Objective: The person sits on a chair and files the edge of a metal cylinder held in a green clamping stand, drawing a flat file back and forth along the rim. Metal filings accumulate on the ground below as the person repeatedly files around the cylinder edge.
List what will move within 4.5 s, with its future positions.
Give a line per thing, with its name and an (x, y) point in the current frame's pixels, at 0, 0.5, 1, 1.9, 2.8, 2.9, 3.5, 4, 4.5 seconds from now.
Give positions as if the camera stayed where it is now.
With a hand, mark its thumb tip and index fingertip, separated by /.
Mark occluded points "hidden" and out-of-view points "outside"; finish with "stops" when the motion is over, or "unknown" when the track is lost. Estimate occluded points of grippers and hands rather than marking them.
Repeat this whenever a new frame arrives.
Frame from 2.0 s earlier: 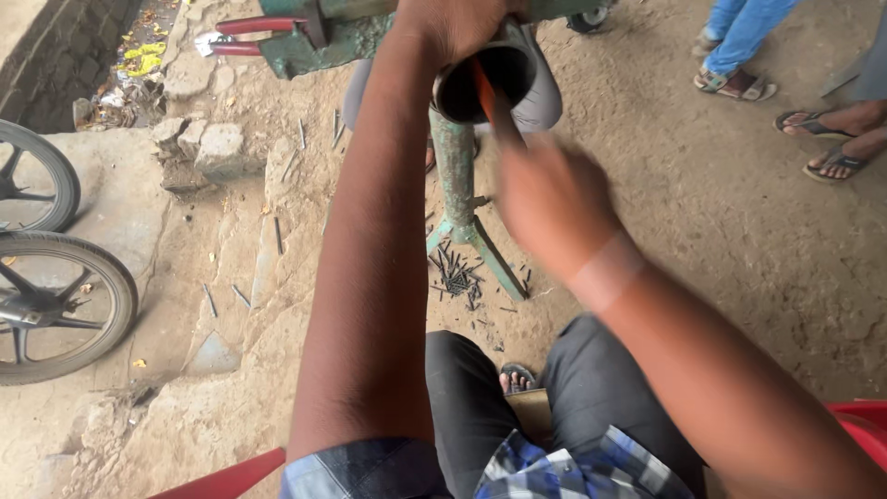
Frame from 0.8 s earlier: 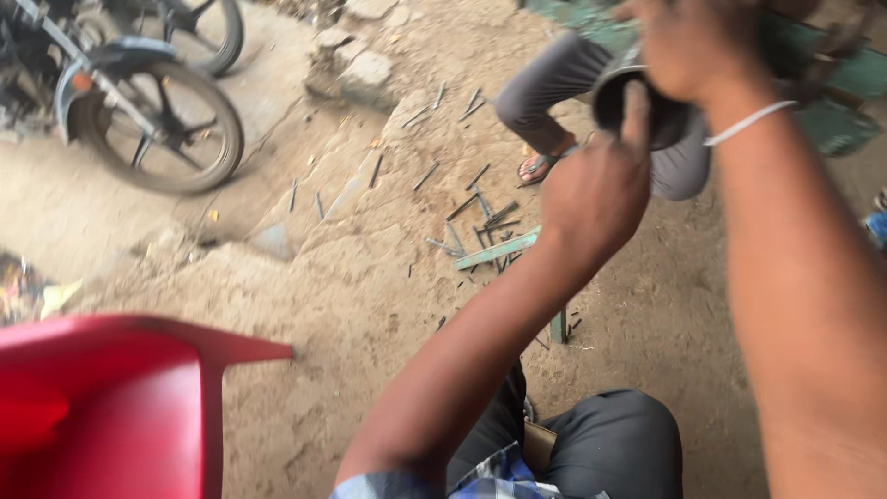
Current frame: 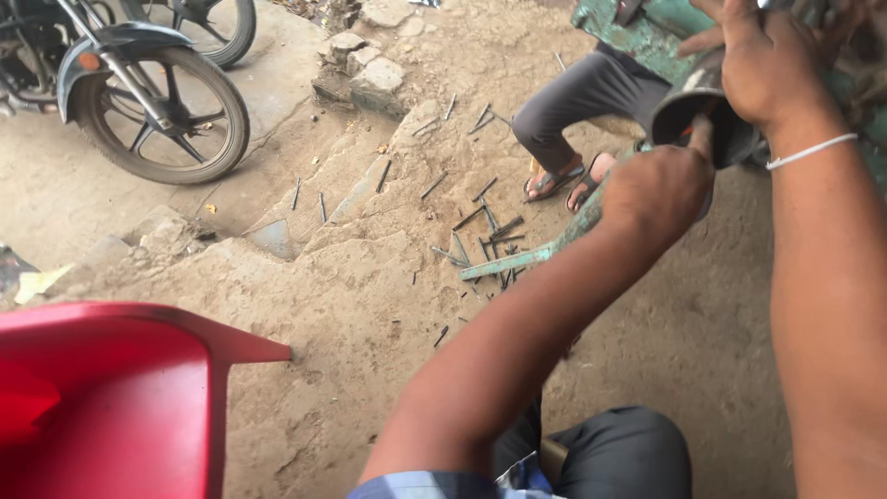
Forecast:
long flat metal file with orange end: (689, 129) (620, 244) (624, 258) (674, 161) (702, 134) (700, 134) (670, 163) (646, 188) (653, 173)
left hand: (687, 173)/(691, 121) (508, 412)/(534, 337) (482, 439)/(517, 375) (623, 260)/(635, 201) (735, 164)/(715, 117) (725, 177)/(705, 127) (699, 145)/(698, 116) (574, 292)/(606, 213) (582, 262)/(608, 201)
right hand: outside outside (761, 1)/outside outside/(710, 11) (774, 10)/(685, 12) (767, 0)/(686, 7) (750, 9)/outside (728, 20)/(673, 5) (730, 20)/outside

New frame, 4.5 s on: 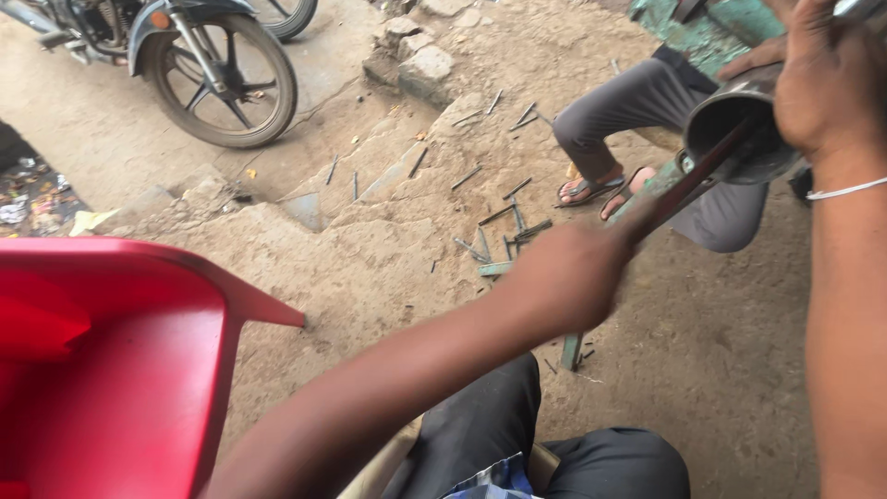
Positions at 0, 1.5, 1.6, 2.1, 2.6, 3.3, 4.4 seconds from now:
long flat metal file with orange end: (700, 175) (672, 210) (669, 219) (759, 140) (607, 261) (645, 263) hidden
left hand: (607, 261)/(645, 200) (560, 343)/(590, 277) (564, 351)/(590, 285) (711, 225)/(732, 161) (459, 423)/(506, 354) (501, 425)/(539, 348) (762, 163)/(756, 155)
right hand: (816, 8)/outside (833, 8)/outside (836, 14)/outside (849, 0)/outside (842, 18)/outside (837, 19)/outside (838, 2)/outside

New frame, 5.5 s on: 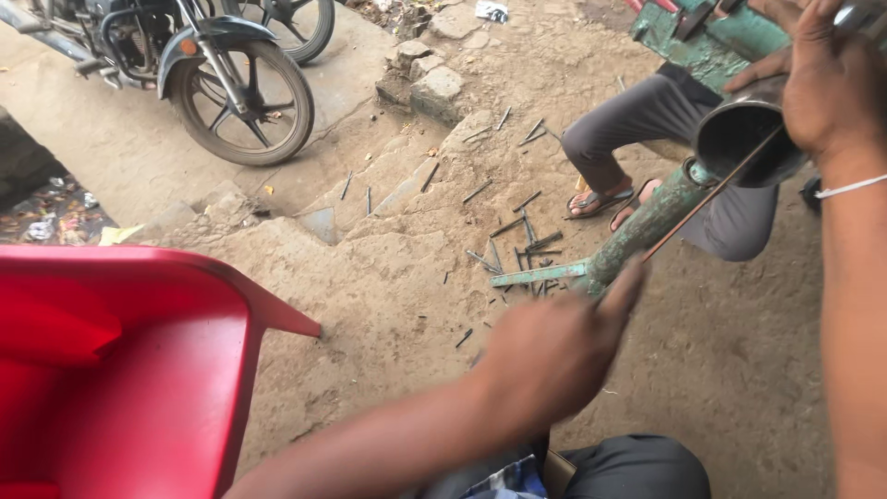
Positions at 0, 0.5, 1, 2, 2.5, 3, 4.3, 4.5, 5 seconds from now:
long flat metal file with orange end: (703, 202) (731, 175) (742, 166) (734, 173) (730, 176) (682, 216) (646, 257) (610, 274) (657, 265)
left hand: (598, 325)/(632, 255) (671, 276)/(689, 209) (699, 259)/(705, 195) (741, 193)/(759, 136) (668, 264)/(689, 203) (558, 351)/(607, 272) (498, 414)/(542, 338) (462, 427)/(489, 374) (509, 428)/(543, 357)
right hand: (810, 19)/outside (821, 3)/(781, 8) (807, 11)/(772, 54) (839, 6)/(760, 11) (825, 24)/(758, 8) (828, 25)/(755, 15) (844, 46)/(759, 19) (855, 42)/(770, 19) (849, 39)/(776, 23)

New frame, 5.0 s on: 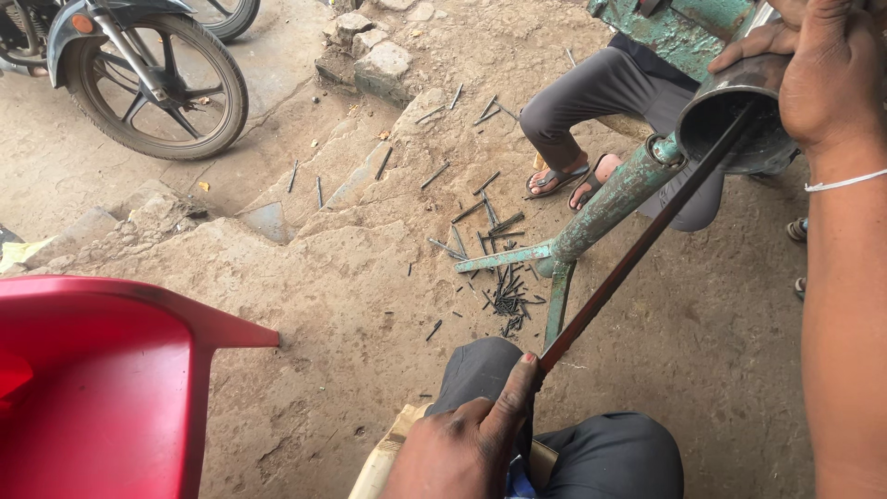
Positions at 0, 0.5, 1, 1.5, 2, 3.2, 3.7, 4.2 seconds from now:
long flat metal file with orange end: (638, 251) (649, 240) (645, 245) (641, 248) (642, 236) (644, 243) (631, 233) (628, 225)
left hand: (497, 436)/(528, 358) (512, 438)/(555, 353) (513, 449)/(547, 366) (516, 456)/(548, 366) (511, 433)/(534, 347) (511, 444)/(538, 352) (505, 425)/(522, 340) (474, 400)/(503, 321)
right hand: (833, 2)/outside (823, 9)/(742, 30) (790, 2)/(713, 64) (790, 17)/(712, 70) (784, 20)/(707, 74) stops

